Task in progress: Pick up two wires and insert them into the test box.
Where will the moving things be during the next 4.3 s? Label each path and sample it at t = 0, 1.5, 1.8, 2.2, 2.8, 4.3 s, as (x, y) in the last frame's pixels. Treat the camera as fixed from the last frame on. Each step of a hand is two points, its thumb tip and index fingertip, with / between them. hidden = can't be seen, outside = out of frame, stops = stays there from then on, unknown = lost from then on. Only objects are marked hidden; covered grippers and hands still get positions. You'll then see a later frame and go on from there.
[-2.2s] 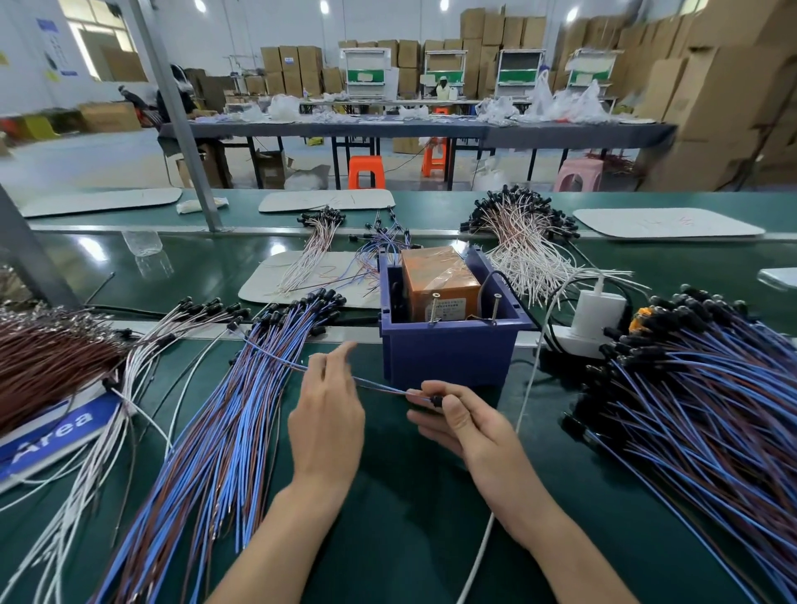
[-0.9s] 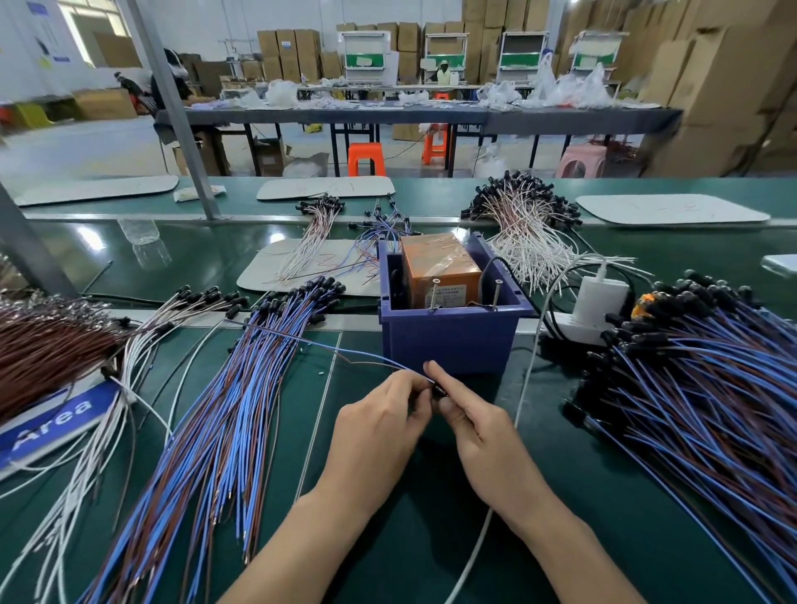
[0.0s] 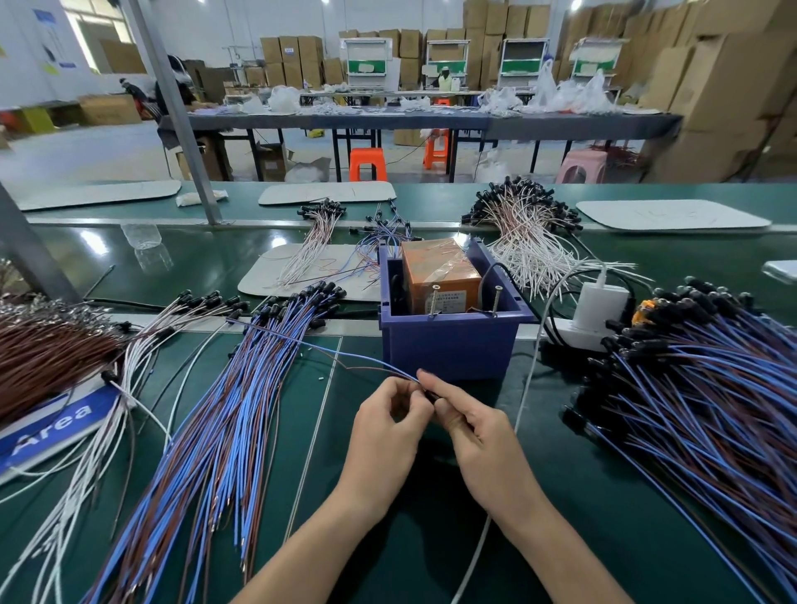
blue and brown wire pair with black indicator lamp: (341, 354) (386, 387) (399, 422) (380, 342) (429, 408) (469, 469)
left hand: (420, 396)/(427, 406) (290, 353)/(312, 347) (292, 343)/(321, 335) (307, 274)/(323, 258) (371, 334)/(396, 328) (460, 402)/(483, 406)
right hand: (439, 403)/(418, 372) (505, 371)/(494, 357) (499, 381)/(484, 367) (449, 412)/(430, 411) (555, 357)/(548, 384) (483, 379)/(454, 369)

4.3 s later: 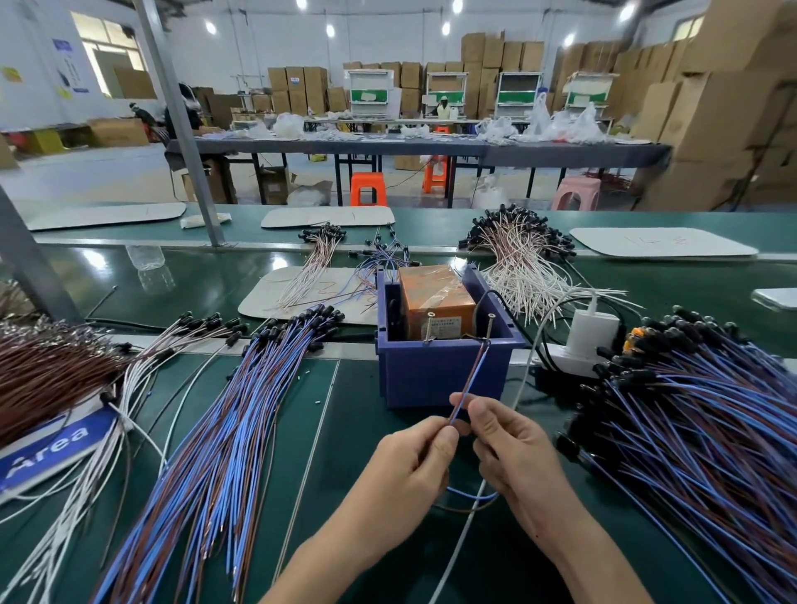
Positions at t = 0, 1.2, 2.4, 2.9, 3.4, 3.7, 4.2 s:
blue and brown wire pair with black indicator lamp: (463, 497) (458, 482) (455, 472) (455, 472) (456, 472) (454, 474) (429, 465)
left hand: (454, 429)/(477, 433) (379, 392)/(393, 363) (396, 398)/(408, 390) (397, 398)/(409, 390) (398, 398)/(410, 391) (384, 392)/(393, 381) (325, 393)/(292, 363)
right hand: (477, 406)/(449, 395) (513, 386)/(504, 375) (514, 384)/(504, 374) (510, 383)/(502, 372) (510, 384)/(503, 372) (516, 388)/(502, 377) (542, 391)/(516, 391)

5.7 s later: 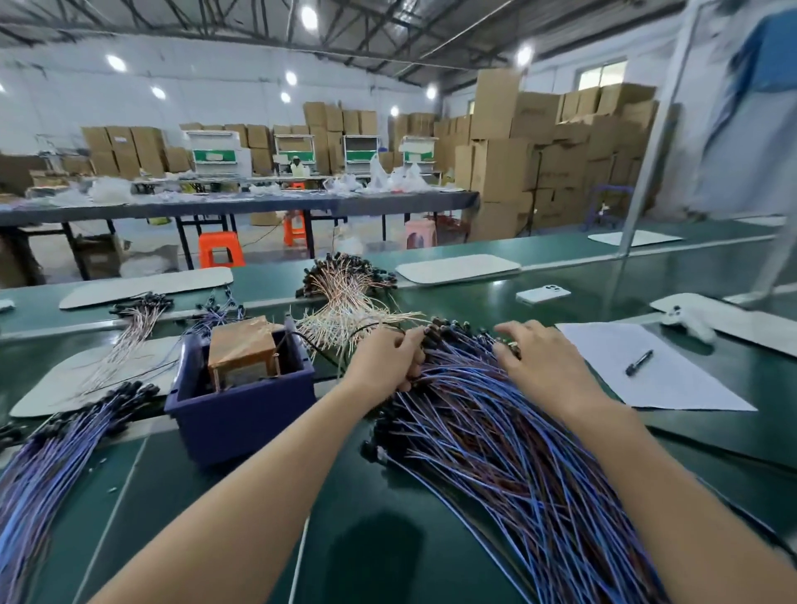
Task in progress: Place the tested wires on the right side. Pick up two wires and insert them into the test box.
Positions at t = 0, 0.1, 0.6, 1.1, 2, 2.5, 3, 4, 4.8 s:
blue and brown wire pair with black indicator lamp: hidden hidden hidden hidden (187, 379) (210, 450) (246, 530) (220, 531) (231, 510)
left hand: (417, 327)/(418, 364) (393, 325)/(394, 367) (104, 387)/(109, 418) (90, 427)/(72, 433) (180, 403)/(172, 402) (131, 432)/(145, 421) (245, 457)/(257, 439) (189, 450)/(196, 449) (163, 445)/(175, 444)
right hand: (497, 340)/(497, 328) (462, 322)/(456, 306) (205, 441)/(192, 441) (229, 462)/(219, 463) (259, 312)/(216, 318) (308, 386)/(305, 412) (244, 395)/(222, 415) (261, 411)/(246, 424) (314, 399)/(293, 408)

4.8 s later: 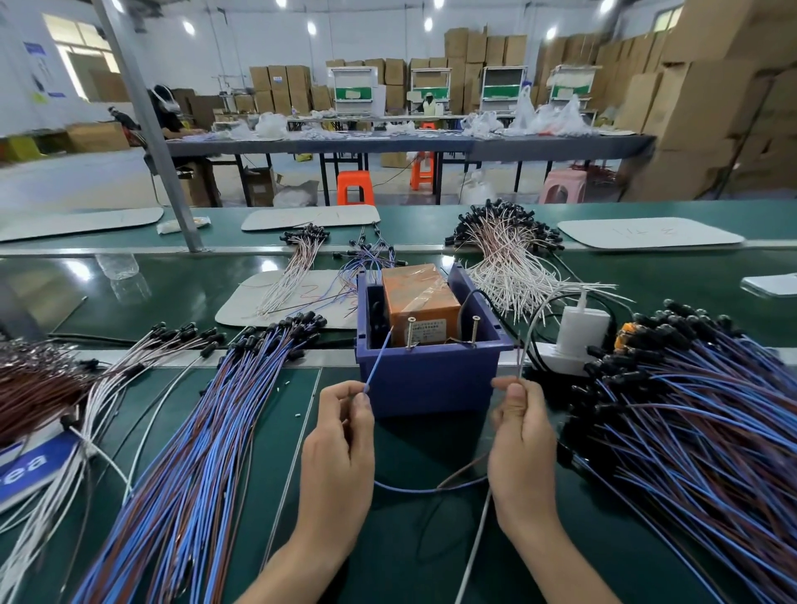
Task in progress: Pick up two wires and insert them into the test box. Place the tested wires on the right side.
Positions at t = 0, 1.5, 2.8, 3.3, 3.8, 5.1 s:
left hand: (363, 400)/(371, 400) (371, 402)/(381, 394) (335, 397)/(345, 399) (286, 398)/(281, 367) (671, 358)/(657, 354) (623, 350)/(618, 403)
right hand: (519, 383)/(489, 387) (492, 385)/(479, 375) (503, 390)/(492, 374) (538, 388)/(503, 397) (754, 132)/(689, 159) (789, 403)/(788, 349)

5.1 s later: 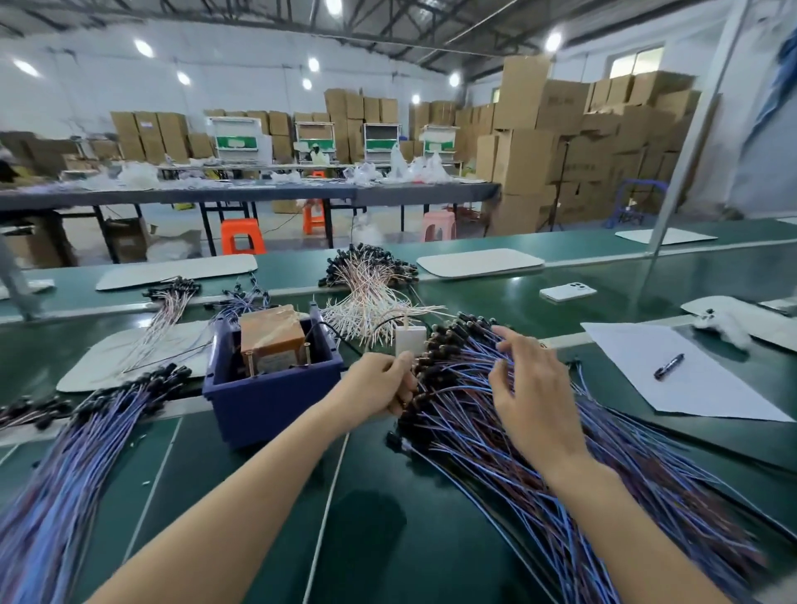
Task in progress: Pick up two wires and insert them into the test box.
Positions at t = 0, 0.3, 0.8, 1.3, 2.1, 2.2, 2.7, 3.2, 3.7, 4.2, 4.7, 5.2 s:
blue and brown wire pair with black indicator lamp: hidden hidden hidden hidden (177, 532) (200, 506) (232, 453) (247, 496) (259, 467) (238, 466) (261, 515) (255, 500)
left hand: (410, 351)/(411, 390) (301, 412)/(293, 456) (52, 421)/(39, 432) (26, 434)/(21, 462) (298, 470)/(294, 469) (276, 465)/(274, 463) (160, 425)/(166, 398) (241, 450)/(257, 446) (242, 447)/(256, 471) (87, 462)/(81, 434) (237, 446)/(236, 422) (246, 445)/(246, 448)
right hand: (495, 367)/(492, 333) (312, 423)/(296, 400) (271, 444)/(254, 440) (273, 443)/(253, 438) (353, 384)/(334, 386) (352, 385)/(333, 386) (338, 391)/(325, 394) (302, 408)/(285, 407) (328, 392)/(314, 389) (354, 383)/(322, 386) (273, 416)/(255, 422) (243, 426)/(234, 427)

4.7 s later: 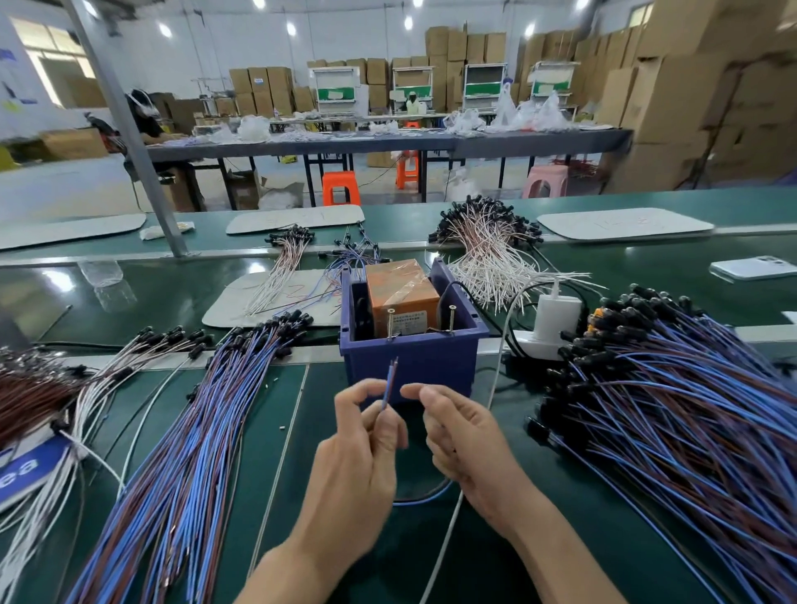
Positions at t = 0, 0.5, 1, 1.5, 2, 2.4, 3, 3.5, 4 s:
blue and brown wire pair with black indicator lamp: (417, 501) (417, 487) (413, 476) (407, 469) stops
left hand: (395, 420)/(394, 393) (407, 422)/(403, 424) (338, 387)/(343, 390) (361, 365)/(360, 361) (363, 365)/(362, 368) (368, 367)/(369, 369) (371, 370)/(370, 371) (350, 365)/(353, 365) (302, 379)/(308, 375)
right hand: (423, 388)/(398, 389) (406, 401)/(384, 395) (502, 365)/(485, 350) (470, 348)/(469, 347) (461, 350)/(459, 351) (459, 351)/(456, 353) (456, 355)/(459, 355) (458, 353)/(456, 353) (482, 374)/(460, 380)

